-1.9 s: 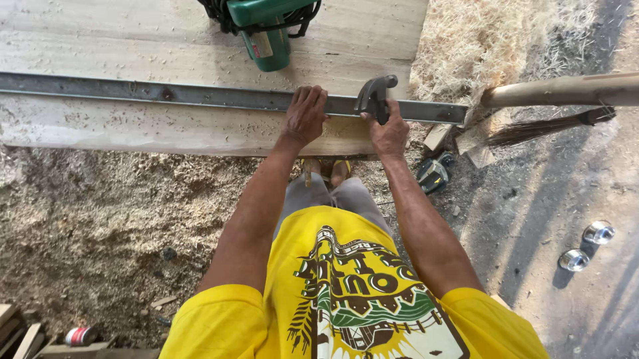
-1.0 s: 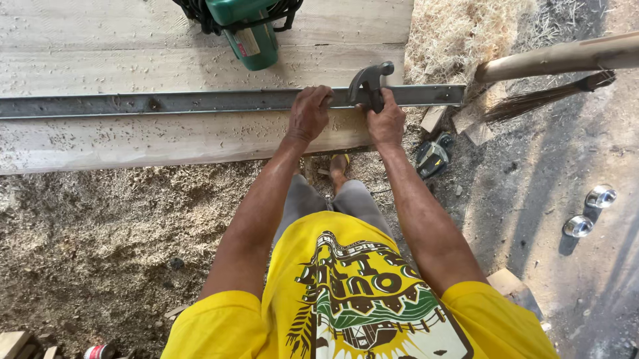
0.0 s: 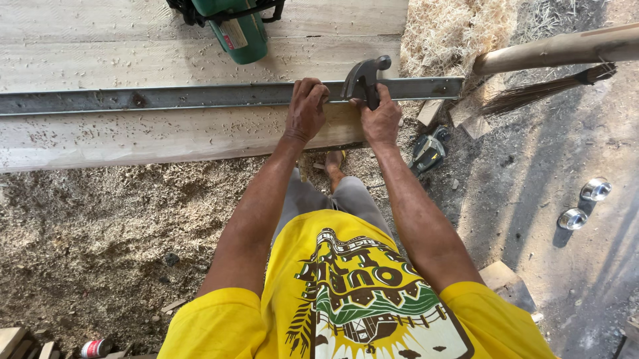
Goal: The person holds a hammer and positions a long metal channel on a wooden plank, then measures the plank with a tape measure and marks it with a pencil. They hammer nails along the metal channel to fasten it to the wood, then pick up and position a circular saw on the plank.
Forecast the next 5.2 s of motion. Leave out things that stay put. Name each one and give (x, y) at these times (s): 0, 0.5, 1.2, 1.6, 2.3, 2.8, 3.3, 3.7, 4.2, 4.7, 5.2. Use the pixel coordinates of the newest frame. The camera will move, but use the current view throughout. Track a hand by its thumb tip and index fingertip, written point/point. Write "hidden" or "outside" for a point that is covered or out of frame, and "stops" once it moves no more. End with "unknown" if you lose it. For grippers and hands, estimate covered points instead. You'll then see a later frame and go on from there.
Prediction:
right hand: (352, 99)/(369, 87) (355, 101)/(368, 98) (360, 101)/(370, 95) (365, 103)/(372, 95) (359, 100)/(370, 96) (358, 100)/(372, 98) (354, 100)/(371, 99) (355, 100)/(372, 99) stops

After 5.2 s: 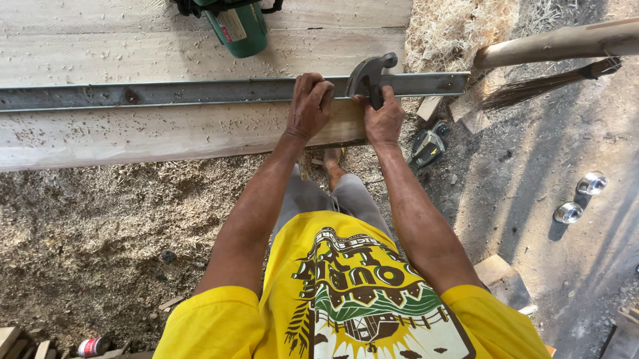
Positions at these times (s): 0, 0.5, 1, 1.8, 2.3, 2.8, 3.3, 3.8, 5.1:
claw hammer with black handle: (371, 80) (372, 81) (372, 108) (356, 110) (357, 109) (363, 104) (366, 112) (372, 115) (360, 110)
right hand: (359, 96)/(372, 92) (363, 98)/(375, 90) (365, 108)/(360, 103) (346, 110)/(349, 109) (348, 111)/(350, 109) (355, 104)/(361, 96) (357, 119)/(364, 104) (363, 118)/(370, 103) (352, 113)/(358, 102)

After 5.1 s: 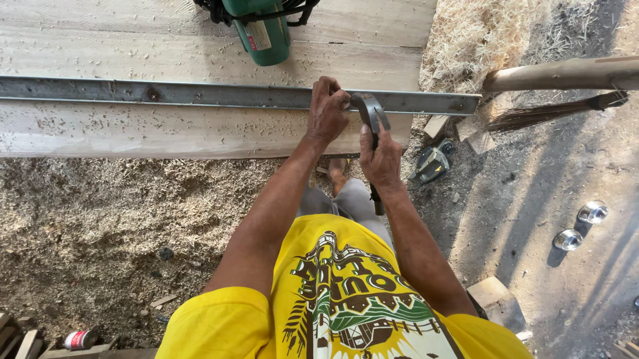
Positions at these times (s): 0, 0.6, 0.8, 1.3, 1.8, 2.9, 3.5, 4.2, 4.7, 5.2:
claw hammer with black handle: (373, 127) (376, 127) (367, 127) (368, 124) (365, 124) (367, 122) (356, 129) (56, 184) outside outside
left hand: (346, 102)/(347, 101) (346, 100)/(347, 103) (343, 104)/(345, 102) (336, 108)/(340, 85) (338, 108)/(346, 86) (335, 110)/(345, 84) (313, 110)/(313, 84) (40, 178)/(20, 172) outside outside
right hand: (365, 129)/(372, 118) (368, 132)/(371, 120) (360, 131)/(367, 122) (359, 123)/(365, 116) (356, 122)/(362, 113) (360, 125)/(364, 113) (345, 126)/(350, 117) (48, 194)/(36, 179) outside outside

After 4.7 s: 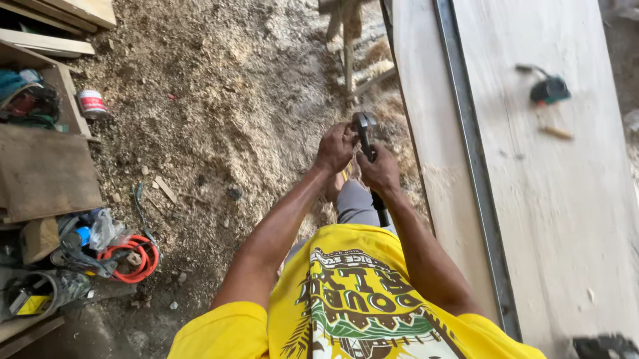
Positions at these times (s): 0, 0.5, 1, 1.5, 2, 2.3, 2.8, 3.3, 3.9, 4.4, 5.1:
claw hammer with black handle: (367, 150) (358, 19) outside outside (400, 49) (431, 110) (435, 150) (445, 109) outside outside outside
long gray metal channel: (475, 160) (475, 160) (475, 160) (475, 160) (475, 160) (475, 160) (475, 160) (475, 160) (475, 160) outside outside
left hand: (352, 129)/(352, 120) (346, 1)/(348, 0) outside outside (441, 33)/(446, 40) (475, 126)/(476, 129) (479, 165)/(480, 164) (486, 105)/(489, 108) outside outside outside
right hand: (359, 153)/(365, 154) (351, 23)/(351, 29) outside outside (401, 37)/(392, 47) (432, 98)/(423, 105) (436, 137)/(427, 142) (443, 94)/(435, 104) outside outside outside

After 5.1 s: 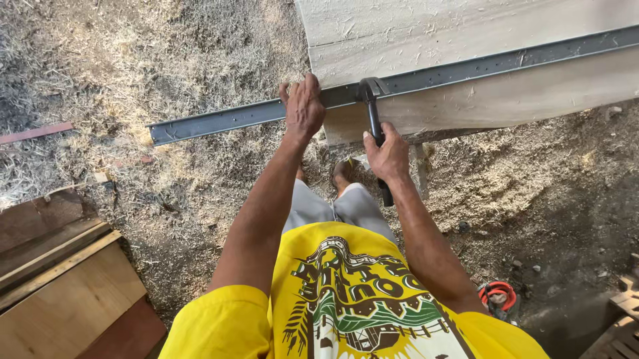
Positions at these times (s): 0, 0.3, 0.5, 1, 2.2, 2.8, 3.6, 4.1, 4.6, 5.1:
claw hammer with black handle: (375, 125) (373, 124) (382, 124) (392, 124) (375, 120) (374, 121) (372, 122) stops
long gray metal channel: (402, 84) (402, 84) (405, 85) (417, 80) (393, 80) stops
left hand: (312, 86)/(318, 85) (328, 99)/(330, 89) (342, 115)/(347, 104) (350, 114)/(353, 102) (316, 110)/(321, 101) (315, 108)/(320, 99) (328, 116)/(333, 104) (325, 114)/(330, 102) stops
right hand: (366, 133)/(375, 135) (364, 133)/(373, 135) (372, 134)/(381, 138) (383, 135)/(391, 136) (367, 131)/(375, 129) (366, 132)/(374, 127) stops

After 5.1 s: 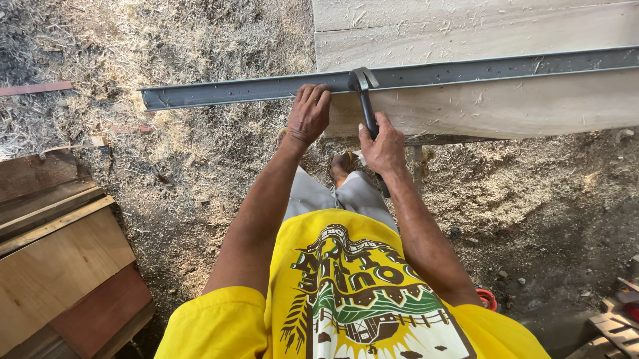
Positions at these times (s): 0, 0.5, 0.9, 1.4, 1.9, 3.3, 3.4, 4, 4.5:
claw hammer with black handle: (368, 115) (366, 117) (366, 115) (366, 115) (367, 115) (381, 112) (382, 112) stops
left hand: (326, 99)/(328, 92) (323, 102)/(327, 94) (324, 98)/(328, 92) (326, 96)/(328, 92) (337, 80)/(337, 75) (353, 83)/(351, 80) stops
right hand: (361, 126)/(371, 121) (359, 128)/(369, 123) (358, 126)/(367, 120) (360, 127)/(368, 123) (361, 126)/(366, 124) (373, 122)/(380, 125) stops

